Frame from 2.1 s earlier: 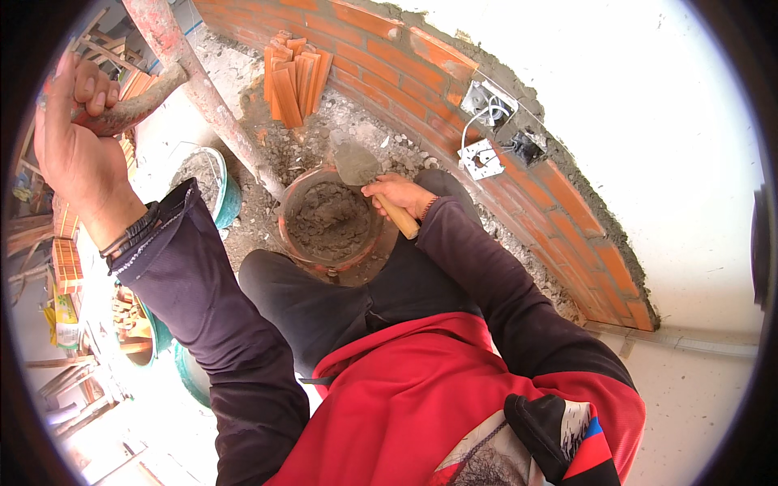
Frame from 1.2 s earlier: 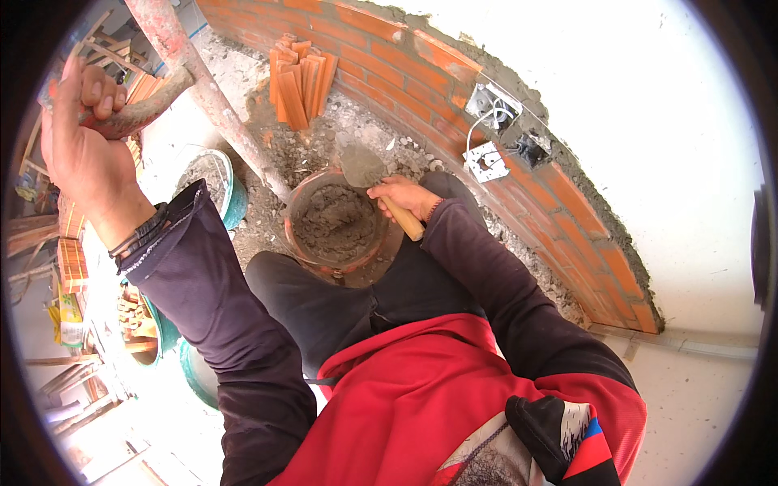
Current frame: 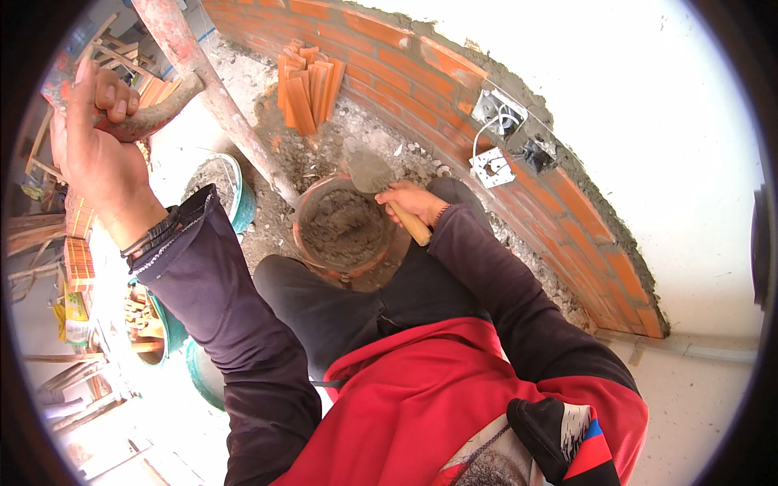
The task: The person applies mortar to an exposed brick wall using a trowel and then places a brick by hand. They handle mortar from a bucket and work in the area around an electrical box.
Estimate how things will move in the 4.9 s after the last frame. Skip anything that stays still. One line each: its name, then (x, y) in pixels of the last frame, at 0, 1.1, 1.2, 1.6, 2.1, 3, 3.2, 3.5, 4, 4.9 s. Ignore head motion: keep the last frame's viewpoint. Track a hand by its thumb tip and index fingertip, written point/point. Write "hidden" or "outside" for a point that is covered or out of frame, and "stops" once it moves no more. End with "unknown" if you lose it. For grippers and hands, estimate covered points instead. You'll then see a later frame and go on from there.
left hand: (87, 71)/(99, 81) (98, 67)/(102, 73) (93, 72)/(98, 72) (88, 74)/(93, 77) (86, 71)/(91, 103) (82, 84)/(97, 74) (79, 84)/(94, 75) (83, 79)/(96, 87) (81, 81)/(94, 89) (80, 83)/(96, 81)

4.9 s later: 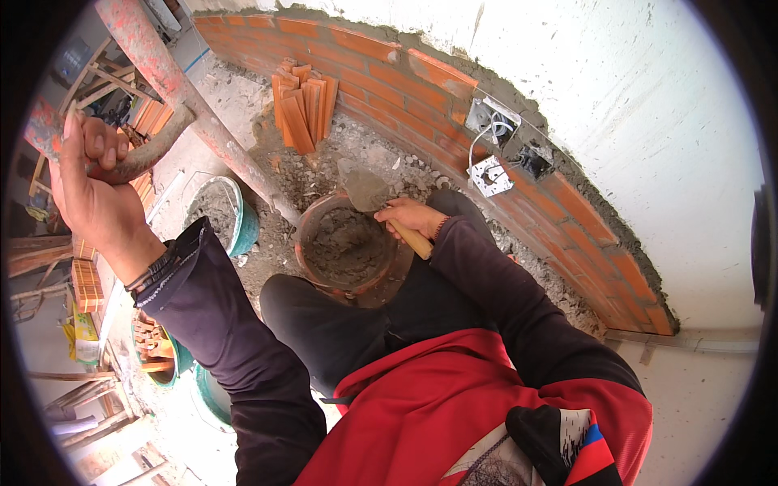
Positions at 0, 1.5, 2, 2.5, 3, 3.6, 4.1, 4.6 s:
steel trowel with wooden handle: (376, 205) (374, 206) (370, 200) (381, 199) (418, 185) (543, 94) (537, 87) (530, 79)
left hand: (72, 127)/(88, 123) (71, 125)/(86, 130) (63, 146)/(78, 129) unknown
right hand: (375, 217)/(382, 219) (375, 218)/(380, 219) (372, 217)/(377, 221) (385, 208)/(382, 214) (426, 214)/(417, 218) (559, 131)/(576, 143) (561, 110)/(573, 109) (555, 97)/(572, 101)

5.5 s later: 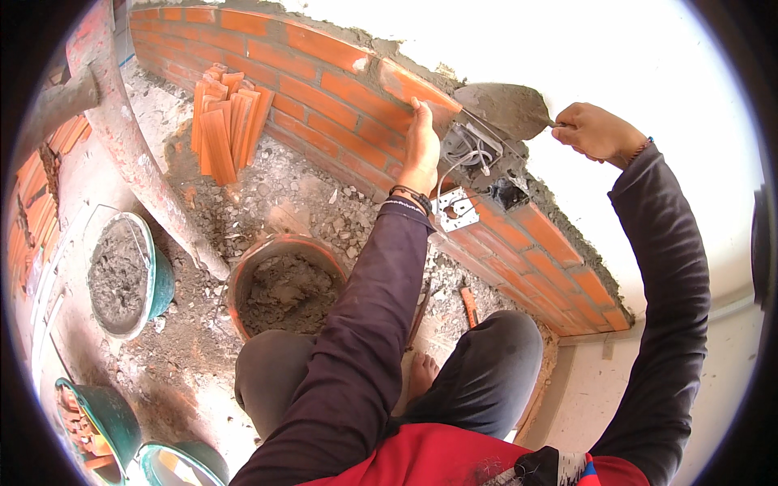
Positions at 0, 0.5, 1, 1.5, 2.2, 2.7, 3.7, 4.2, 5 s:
steel trowel with wooden handle: (531, 117) (530, 117) (528, 119) (499, 82) (490, 63) (498, 57) (489, 61) (479, 74) (535, 67)
thin orange brick tile: (419, 90) (419, 90) (419, 90) (419, 90) (418, 88) (417, 88) (390, 102) (390, 118) (358, 137)
left hand: (414, 102)/(423, 106) (423, 98)/(422, 105) (426, 100)/(421, 102) (426, 101)/(418, 103) (460, 104)/(409, 99) (457, 105)/(402, 95) (404, 87)/(381, 105) (353, 121)/(374, 111) (317, 92)/(365, 90)
right hand: (558, 132)/(564, 135) (561, 137)/(569, 147) (556, 135)/(575, 150) (511, 136)/(528, 134) (508, 117)/(510, 109) (512, 110)/(515, 105) (507, 114)/(508, 106) (499, 118)/(501, 111) (520, 104)/(526, 115)

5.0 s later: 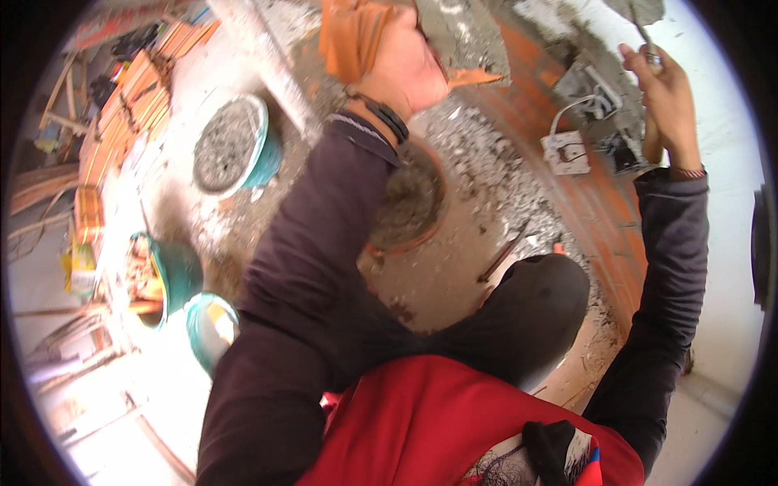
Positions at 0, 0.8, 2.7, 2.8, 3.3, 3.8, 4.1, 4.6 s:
steel trowel with wooden handle: (638, 17) (415, 166) (390, 247) (391, 255) (399, 245) (412, 231) (399, 257) (395, 242)
thin orange brick tile: (459, 43) (332, 169) (334, 195) stops
left hand: (420, 0)/(468, 5) (272, 152)/(318, 126) (296, 178)/(318, 162) (293, 173)/(324, 157) (295, 176)/(325, 157) (294, 175)/(319, 162) (287, 172)/(320, 160) (276, 173)/(319, 157)
right hand: (624, 48)/(632, 65) (447, 201)/(456, 211) (435, 251)/(446, 276) (426, 253)/(439, 274) (437, 248)/(451, 273) (451, 237)/(463, 260) (434, 255)/(439, 271) (438, 249)/(449, 271)

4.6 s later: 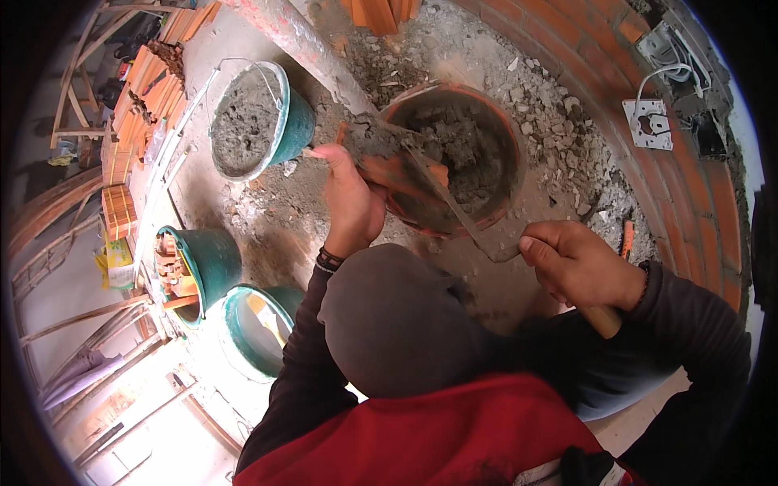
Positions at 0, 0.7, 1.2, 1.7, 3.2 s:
steel trowel with wooden handle: (470, 230) (489, 204) (445, 229) (453, 239) (478, 228)
thin orange brick tile: (391, 159) (400, 164) (414, 170) (410, 169) (385, 172)
left hand: (308, 144)/(365, 116) (318, 145)/(378, 119) (341, 149)/(368, 116) (318, 155)/(371, 122) (297, 152)/(352, 129)
right hand: (526, 244)/(535, 270) (527, 221)/(529, 252) (499, 234)/(509, 269) (510, 242)/(524, 281) (523, 230)/(535, 269)

